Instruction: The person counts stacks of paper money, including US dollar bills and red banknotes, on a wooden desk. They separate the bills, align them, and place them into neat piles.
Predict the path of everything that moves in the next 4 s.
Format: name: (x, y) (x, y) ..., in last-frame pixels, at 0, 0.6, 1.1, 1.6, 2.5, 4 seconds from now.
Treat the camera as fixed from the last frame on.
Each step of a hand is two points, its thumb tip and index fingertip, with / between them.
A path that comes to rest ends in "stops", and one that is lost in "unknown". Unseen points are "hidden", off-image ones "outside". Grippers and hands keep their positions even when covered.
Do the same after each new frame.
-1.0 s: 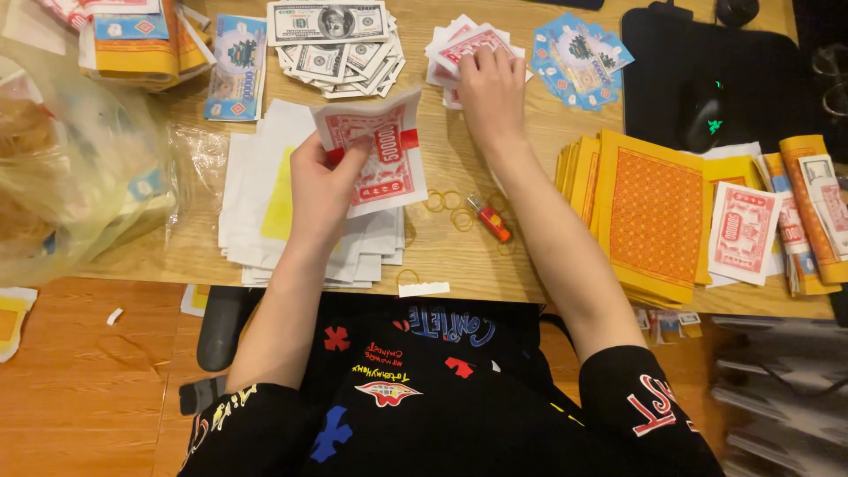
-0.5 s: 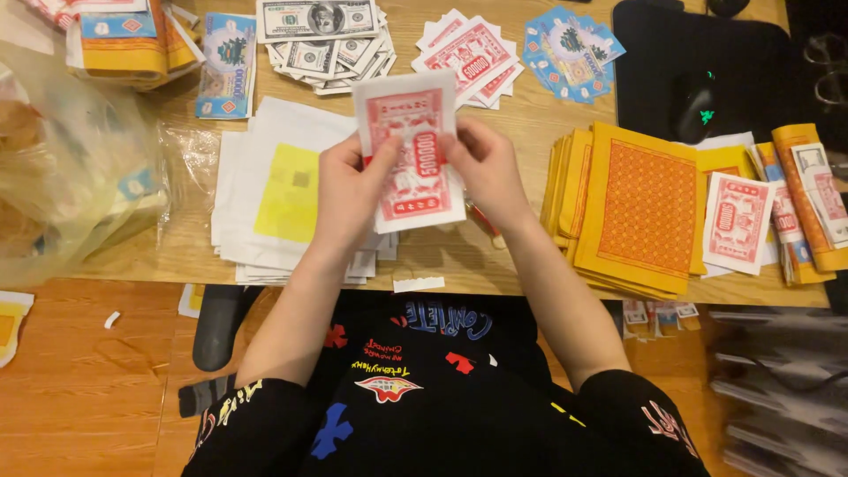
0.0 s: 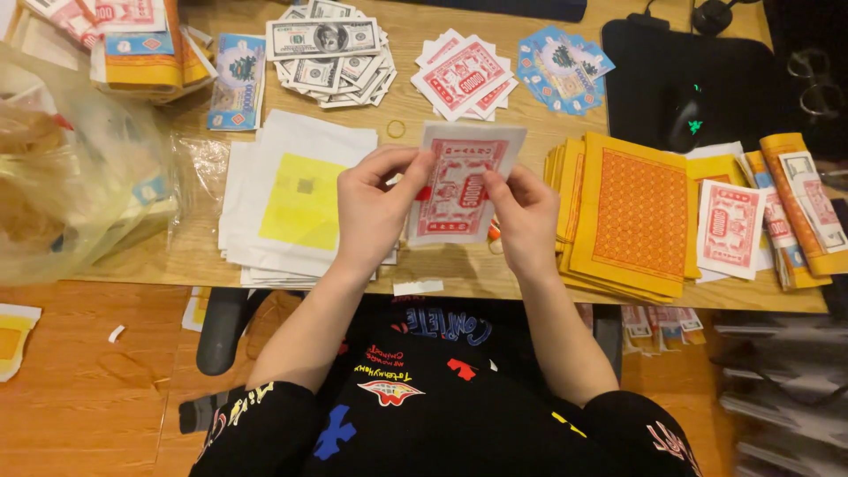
stack of red and white banknotes: (460, 186) (478, 198) stops
left hand: (433, 156)/(433, 155) (450, 180)/(459, 175) (449, 180)/(459, 173) (451, 180)/(460, 174) (451, 176)/(453, 165) (440, 174)/(421, 135)

